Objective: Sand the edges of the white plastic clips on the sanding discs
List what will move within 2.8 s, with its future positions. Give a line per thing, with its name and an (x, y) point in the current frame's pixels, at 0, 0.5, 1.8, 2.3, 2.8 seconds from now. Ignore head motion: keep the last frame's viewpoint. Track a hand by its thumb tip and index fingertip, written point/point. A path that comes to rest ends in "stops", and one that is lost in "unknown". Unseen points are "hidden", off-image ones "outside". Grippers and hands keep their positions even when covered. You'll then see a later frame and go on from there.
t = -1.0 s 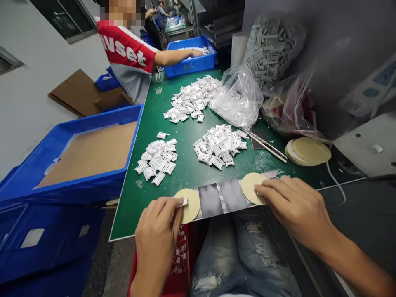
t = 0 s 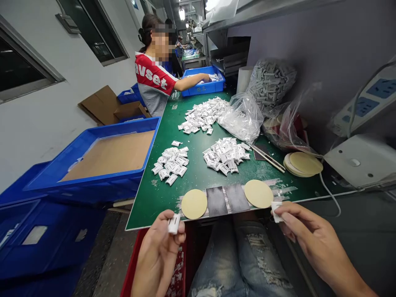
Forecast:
white plastic clip: (174, 224) (193, 209) (199, 193) (191, 205) (188, 202)
white plastic clip: (277, 211) (264, 194) (259, 184) (261, 176) (259, 188)
left hand: (172, 219)/(175, 212) (192, 202)/(194, 200) (205, 195)/(205, 193) (199, 203)/(198, 202) (190, 194)/(189, 195)
right hand: (282, 214)/(274, 206) (262, 189)/(259, 182) (253, 187)/(250, 184) (254, 182)/(254, 178) (257, 186)/(255, 181)

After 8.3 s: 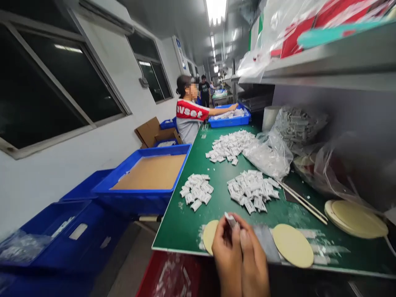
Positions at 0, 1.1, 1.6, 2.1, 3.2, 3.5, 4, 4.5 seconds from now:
white plastic clip: (230, 220) hidden (197, 246) (208, 227) (215, 236) (215, 238) (245, 232) (213, 225)
white plastic clip: hidden hidden outside outside (295, 253) (294, 253) (260, 236) (293, 238)

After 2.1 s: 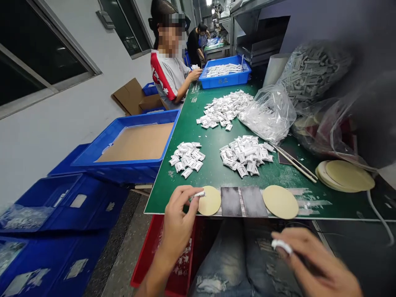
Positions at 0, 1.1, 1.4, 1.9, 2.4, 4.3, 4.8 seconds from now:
white plastic clip: (199, 194) (206, 201) (207, 203) (237, 196) (204, 191) (206, 201) (206, 205)
white plastic clip: (282, 246) (283, 210) (282, 211) (252, 199) (285, 199) (276, 202) (277, 202)
left hand: (196, 197)/(202, 194) (204, 200)/(207, 201) (205, 200)/(209, 201) (228, 201)/(231, 202) (203, 202)/(206, 201) stops
right hand: (286, 236)/(280, 226) (291, 213)/(281, 204) (288, 209)/(280, 203) (266, 207)/(257, 206) (289, 210)/(281, 205) (291, 204)/(278, 199) (289, 201)/(278, 197)

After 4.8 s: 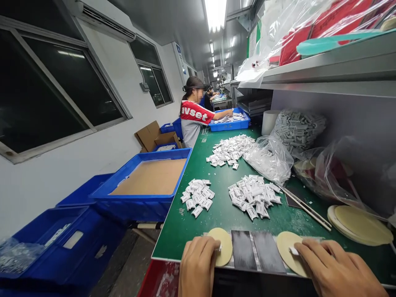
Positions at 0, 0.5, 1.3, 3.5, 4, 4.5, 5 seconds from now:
white plastic clip: (218, 248) (218, 251) (250, 245) hidden (203, 230) (214, 236) (216, 229)
white plastic clip: (294, 251) (297, 252) (267, 249) (317, 251) (312, 237) (302, 251) (303, 245)
left hand: (213, 241)/(220, 241) (213, 241)/(219, 246) (245, 241)/(252, 246) unknown
right hand: (306, 250)/(294, 245) (309, 247)/(295, 247) (276, 244)/(269, 250) (313, 250)/(301, 243) (308, 239)/(303, 221) (296, 247)/(285, 238) (295, 235)/(291, 234)

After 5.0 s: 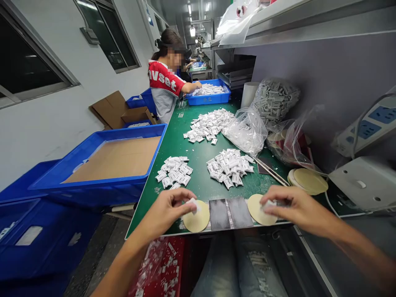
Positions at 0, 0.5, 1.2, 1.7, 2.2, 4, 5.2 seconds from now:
white plastic clip: (194, 205) (189, 206) (194, 220) (188, 206) (195, 199) (212, 168) hidden
white plastic clip: (269, 205) (266, 203) (263, 210) (269, 192) (259, 197) (237, 182) hidden
left hand: (195, 199)/(195, 198) (192, 199)/(191, 199) (202, 222)/(199, 219) (194, 205)/(191, 203) (203, 200)/(199, 194) (219, 166)/(217, 162) (163, 138)/(167, 145)
right hand: (263, 198)/(260, 198) (265, 194)/(264, 193) (259, 214)/(258, 213) (264, 195)/(265, 194) (253, 201)/(254, 198) (241, 181)/(236, 174) (190, 162)/(194, 161)

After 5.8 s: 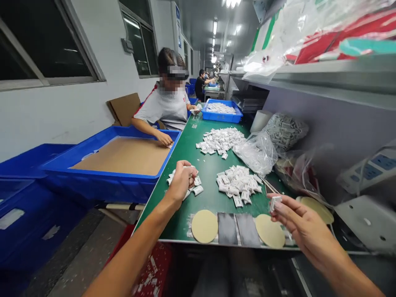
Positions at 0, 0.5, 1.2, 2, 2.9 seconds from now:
white plastic clip: (195, 184) (210, 225) (203, 233) (197, 225) (207, 223)
white plastic clip: (275, 204) (272, 230) (270, 239) (290, 229) (274, 230)
left hand: (194, 167)/(192, 164) (202, 227)/(211, 222) (202, 226)/(206, 227) (193, 222)/(191, 216) (203, 228)/(206, 225)
right hand: (274, 199)/(269, 195) (281, 237)/(276, 234) (279, 237)/(269, 227) (288, 228)/(280, 220) (283, 240)/(273, 228)

